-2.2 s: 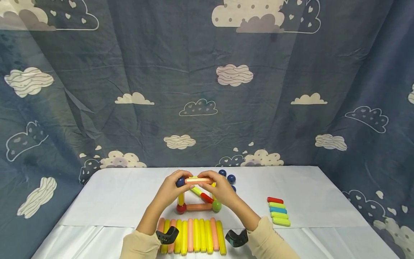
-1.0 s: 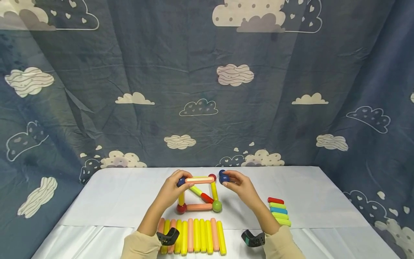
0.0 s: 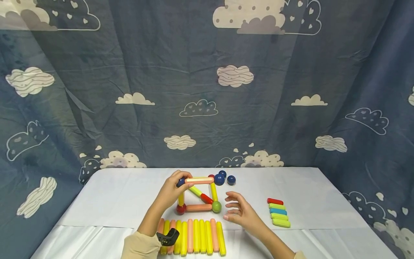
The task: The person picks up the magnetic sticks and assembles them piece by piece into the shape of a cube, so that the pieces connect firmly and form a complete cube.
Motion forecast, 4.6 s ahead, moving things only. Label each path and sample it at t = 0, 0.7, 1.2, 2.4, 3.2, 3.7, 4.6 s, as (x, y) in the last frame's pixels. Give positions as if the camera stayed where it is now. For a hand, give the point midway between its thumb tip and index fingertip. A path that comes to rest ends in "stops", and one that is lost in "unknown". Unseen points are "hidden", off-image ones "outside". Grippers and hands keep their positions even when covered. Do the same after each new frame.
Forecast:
long yellow magnetic stick: (221, 238) (222, 239) (221, 202) (218, 195) stops
long pink magnetic stick: (160, 227) (160, 227) (160, 227) (160, 227) (160, 227) (160, 227) (152, 233)
left hand: (199, 180) (199, 180) (199, 180) (192, 180) (186, 183) (172, 217) (164, 219)
right hand: (230, 202) (223, 230) (225, 195) (223, 183) (236, 189) (272, 212) (272, 222)

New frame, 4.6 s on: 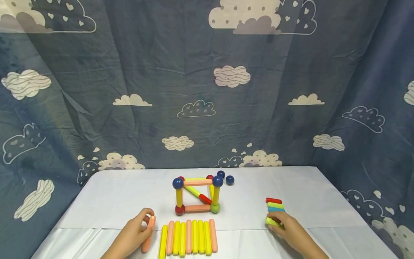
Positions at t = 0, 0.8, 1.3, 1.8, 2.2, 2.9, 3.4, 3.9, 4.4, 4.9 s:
long pink magnetic stick: (149, 234) (171, 209) (189, 205) (188, 201) (190, 208) (194, 204) (193, 196) stops
short lime green magnetic stick: (273, 222) (212, 206) (208, 205) stops
left hand: (162, 220) (176, 206) (192, 201) (197, 198) (203, 203) (205, 199) (191, 185) stops
right hand: (271, 221) (214, 206) (209, 204) (209, 204) (209, 205) (205, 204) (204, 200) (204, 198) (203, 199) (219, 177)

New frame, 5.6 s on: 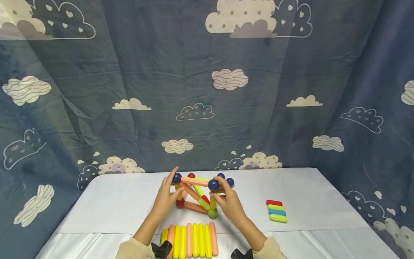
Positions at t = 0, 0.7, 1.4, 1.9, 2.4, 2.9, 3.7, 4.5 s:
partly built magnetic cube: (197, 196) (204, 192) stops
long pink magnetic stick: (195, 182) (193, 175) (193, 172) (191, 167) stops
dark blue magnetic ball: (213, 185) (205, 187) (205, 187) (193, 183) stops
long yellow magnetic stick: (213, 200) (204, 202) (204, 202) (193, 198) (190, 198) stops
long pink magnetic stick: (191, 192) (191, 183) hidden hidden hidden hidden hidden hidden
long pink magnetic stick: (213, 239) (213, 239) (213, 239) (213, 239) (213, 239) (213, 239) (209, 190) (208, 183)
left hand: (188, 176) (189, 166) (215, 185) (204, 181) (198, 181) (198, 181) (198, 181) (208, 183)
right hand: (218, 185) (210, 187) (231, 195) (229, 204) (226, 206) (216, 233) (212, 190) (214, 182)

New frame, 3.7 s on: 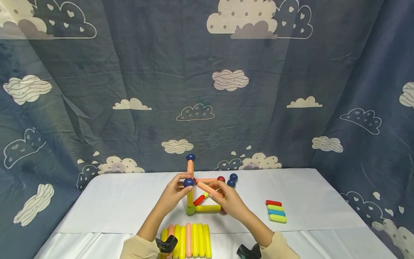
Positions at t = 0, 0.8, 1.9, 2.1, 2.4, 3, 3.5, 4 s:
long pink magnetic stick: (210, 190) (209, 183) stops
left hand: (198, 181) (208, 183) stops
right hand: (213, 190) (214, 182) (236, 183) (236, 182) (236, 178) (235, 179) (227, 214) (210, 235)

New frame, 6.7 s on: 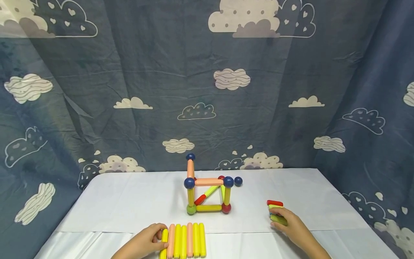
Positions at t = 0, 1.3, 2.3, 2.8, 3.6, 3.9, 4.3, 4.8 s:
long yellow magnetic stick: (164, 243) (181, 210) (206, 203) (205, 210) (208, 205) (207, 200) (204, 194) (204, 193)
short lime green magnetic stick: (278, 219) (222, 208) (220, 205) (220, 205) (222, 206) (221, 204) (218, 201) (217, 201)
left hand: (176, 236) (186, 206) (210, 199) (216, 206) (214, 201) (204, 191) (201, 184) (200, 183)
right hand: (274, 216) (225, 207) (222, 204) (222, 205) (219, 204) (218, 201) (216, 198) (216, 197)

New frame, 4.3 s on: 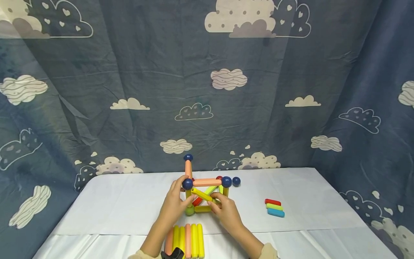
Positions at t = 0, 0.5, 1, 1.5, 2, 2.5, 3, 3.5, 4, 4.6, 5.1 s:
partly built magnetic cube: (205, 193) (204, 192) (205, 193) (205, 192) (205, 189) (205, 188) (206, 188) (209, 184) stops
long pink magnetic stick: (188, 169) (188, 169) (188, 169) (189, 168) (195, 162) (199, 160) (199, 160) (209, 156) stops
dark blue magnetic ball: (188, 184) (187, 184) (187, 184) (187, 183) (184, 172) (185, 167) (185, 167) (193, 158) stops
long yellow magnetic stick: (188, 196) (188, 196) (188, 196) (187, 194) (185, 185) (186, 182) (186, 181) hidden hidden hidden hidden
long pink magnetic stick: hidden hidden hidden hidden (199, 167) (203, 167) (203, 166) (213, 166) stops
long pink magnetic stick: (207, 183) (206, 182) (207, 183) (205, 183) (200, 180) (196, 177) (194, 175) (195, 167) stops
dark blue magnetic ball: (226, 182) (226, 182) (225, 182) (224, 184) (215, 189) (209, 189) (210, 189) (197, 184) (193, 184) stops
long yellow magnetic stick: (226, 192) (225, 192) (225, 195) (223, 199) (214, 204) (209, 204) (208, 205) (196, 199) stops
long yellow magnetic stick: (202, 195) (202, 194) (201, 193) (200, 193) (195, 188) (194, 187) hidden hidden hidden hidden hidden
short lime green magnetic stick: (216, 202) (215, 202) (217, 204) (215, 204) (207, 204) (202, 203) hidden hidden hidden hidden hidden
long yellow magnetic stick: (201, 241) (201, 241) (201, 241) (201, 241) (201, 241) (201, 241) (201, 241) (201, 241) (201, 241) (200, 240) (203, 217)
left hand: (199, 185) (198, 184) (199, 184) (198, 183) (191, 167) (189, 165) (218, 186) (207, 180) (203, 181) stops
right hand: (214, 199) (214, 198) (228, 184) (228, 184) (218, 189) (227, 184) (233, 195) (231, 204) (221, 209) (205, 235) (206, 213)

